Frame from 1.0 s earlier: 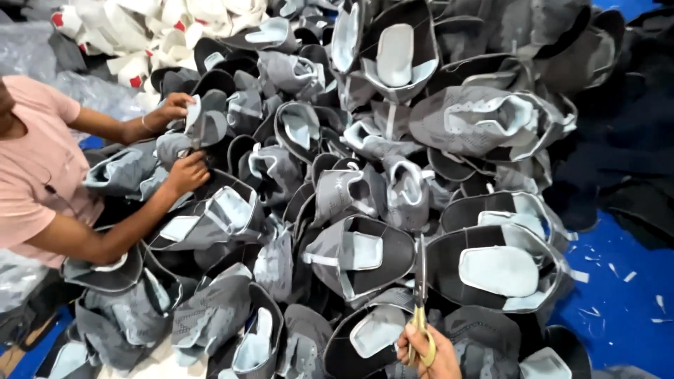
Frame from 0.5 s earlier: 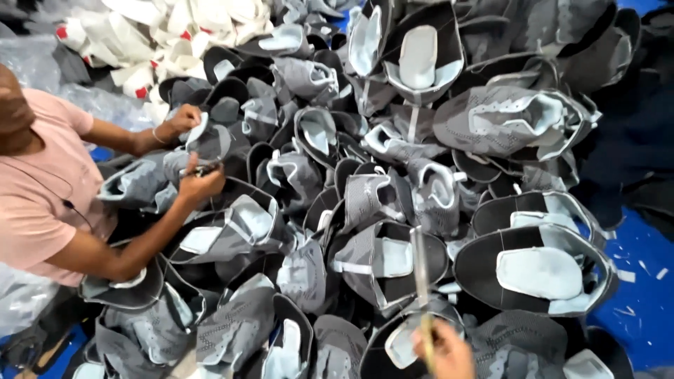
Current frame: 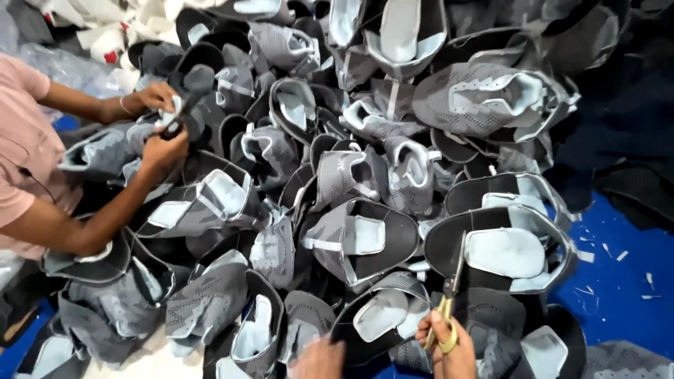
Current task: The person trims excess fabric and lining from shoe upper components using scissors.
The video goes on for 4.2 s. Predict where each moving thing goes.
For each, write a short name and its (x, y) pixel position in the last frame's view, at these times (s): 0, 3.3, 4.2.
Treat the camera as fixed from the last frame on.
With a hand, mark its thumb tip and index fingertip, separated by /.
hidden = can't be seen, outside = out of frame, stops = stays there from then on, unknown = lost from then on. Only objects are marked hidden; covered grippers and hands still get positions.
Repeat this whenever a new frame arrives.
scissors with brass handles: (450, 293) (366, 376) outside
grey knit shoe upper: (381, 316) (252, 337) (342, 336)
left hand: (354, 367)/(349, 335) (227, 355)/(224, 333) outside/(317, 348)
right hand: (438, 317)/(429, 319) outside outside

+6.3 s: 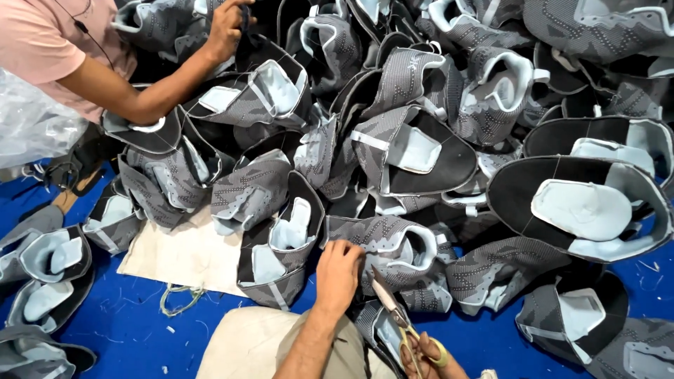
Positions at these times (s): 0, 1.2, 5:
scissors with brass handles: (400, 319) (431, 290) outside
grey knit shoe upper: (579, 207) (579, 207) outside
left hand: (359, 262)/(357, 252) (358, 262)/(331, 237) unknown
right hand: (423, 335)/(411, 346) (449, 325)/(422, 328) (624, 368)/(615, 336)

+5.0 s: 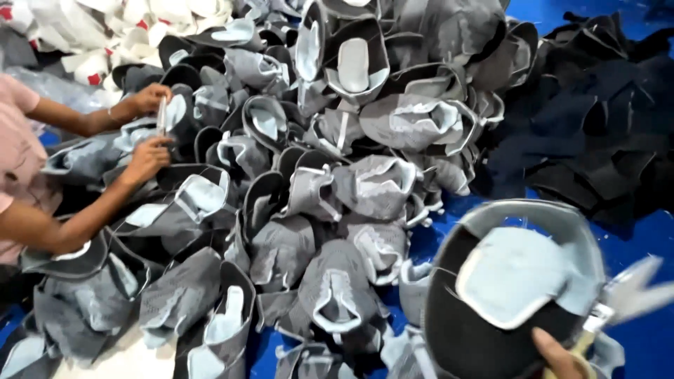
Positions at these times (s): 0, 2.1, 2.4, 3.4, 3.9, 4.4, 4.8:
scissors with brass handles: (600, 314) (544, 322) (516, 206) (395, 310) outside outside (368, 365)
grey knit shoe upper: (514, 286) (244, 331) stops
grey knit shoe upper: hidden (480, 289) (416, 188) (312, 367) (301, 354) (307, 357) (305, 361)
right hand: (518, 371)/(507, 348) (511, 328)/(500, 299) (454, 261)/(454, 247) (389, 354)/(393, 358) outside outside outside

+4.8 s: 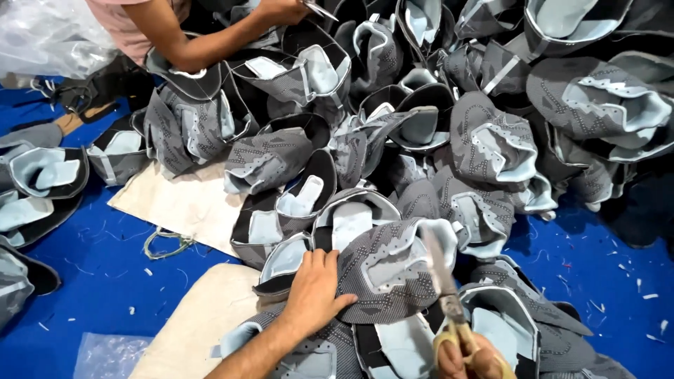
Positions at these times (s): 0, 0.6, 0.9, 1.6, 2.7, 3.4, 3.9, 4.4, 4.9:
scissors with brass handles: (451, 307) (447, 336) (431, 324) (419, 332) (401, 315) (406, 327) (420, 315) (417, 306) (429, 310)
grey knit shoe upper: (395, 268) (374, 263) (378, 262) (385, 264) (376, 262) (380, 264) (374, 262) stops
left hand: (354, 298)/(336, 250) (343, 315)/(354, 305) (353, 313)/(355, 288) (361, 267)/(356, 264) (345, 270)/(341, 267) (373, 259)/(391, 245) (365, 253)/(367, 247) (346, 239)/(351, 237) (384, 252)/(377, 239)
right hand: (491, 367)/(456, 368) outside (459, 351)/outside (465, 335)/(453, 377) (442, 317)/(426, 357) (443, 332)/(434, 366) (467, 329)/(445, 369) (454, 323)/(442, 360) (470, 322)/(447, 361)

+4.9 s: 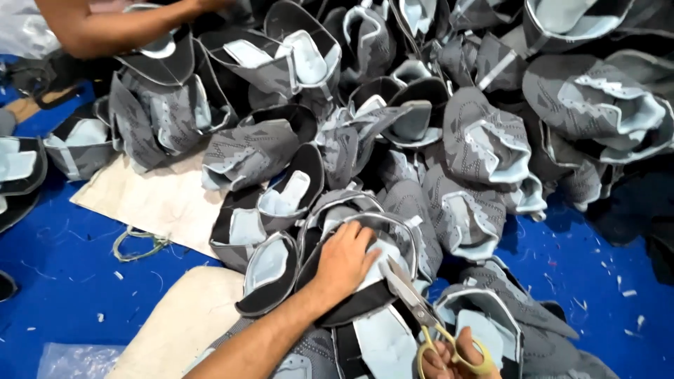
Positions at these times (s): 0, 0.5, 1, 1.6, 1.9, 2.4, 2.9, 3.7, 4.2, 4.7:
scissors with brass handles: (421, 313) (415, 304) (416, 312) (408, 313) (408, 301) (396, 287) (413, 290) (408, 284) (474, 289) (463, 310)
grey knit shoe upper: (363, 263) (365, 267) (365, 261) (360, 255) (358, 249) (359, 257) (361, 256) (370, 244) (360, 238) (366, 262)
left hand: (377, 254)/(370, 239) (356, 239)/(356, 238) (350, 250)/(348, 230) (331, 224)/(324, 220) (273, 217)/(277, 208) (319, 223)/(316, 224) (288, 217)/(290, 219) (310, 252)/(309, 234) (337, 266)/(314, 218) (343, 307)/(349, 299)
right hand: (462, 326)/(438, 364) (451, 321)/(434, 351) (463, 326)/(439, 364) (448, 324)/(432, 359) (444, 313)/(430, 349) (439, 315)/(412, 354) (461, 334)/(428, 344) (444, 309)/(415, 340) (476, 344)/(452, 334) (442, 366)/(442, 360)

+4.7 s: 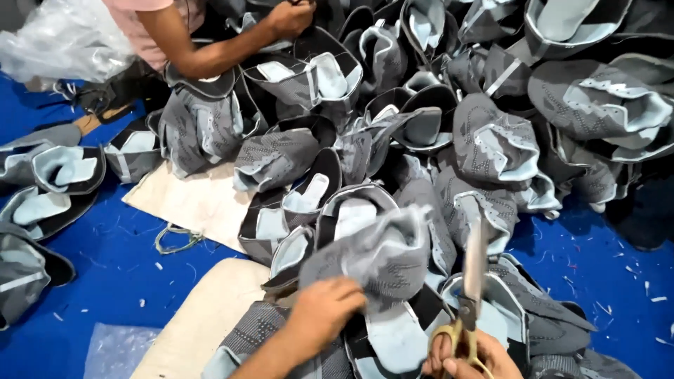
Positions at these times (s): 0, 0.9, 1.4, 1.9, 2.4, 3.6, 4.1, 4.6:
scissors with brass handles: (468, 307) (435, 315) (434, 301) (437, 266) (479, 266) (402, 335) (428, 321) (413, 336)
grey knit shoe upper: (371, 258) (382, 264) (376, 289) (375, 260) (385, 249) (378, 245) (372, 242) (378, 243)
left hand: (349, 302)/(354, 293) (361, 261)/(355, 232) (365, 297)/(344, 257) (380, 308)/(381, 279) (351, 293)/(362, 279) (334, 274)/(342, 266) (354, 279)/(358, 260) (349, 269)/(345, 266)
right hand: (446, 361)/(448, 357) (483, 345)/(443, 344) (441, 351)/(458, 325) (409, 286)/(418, 283) (442, 278)/(447, 276) (454, 352)/(459, 372) (473, 340)/(444, 372) (466, 342)/(431, 369)

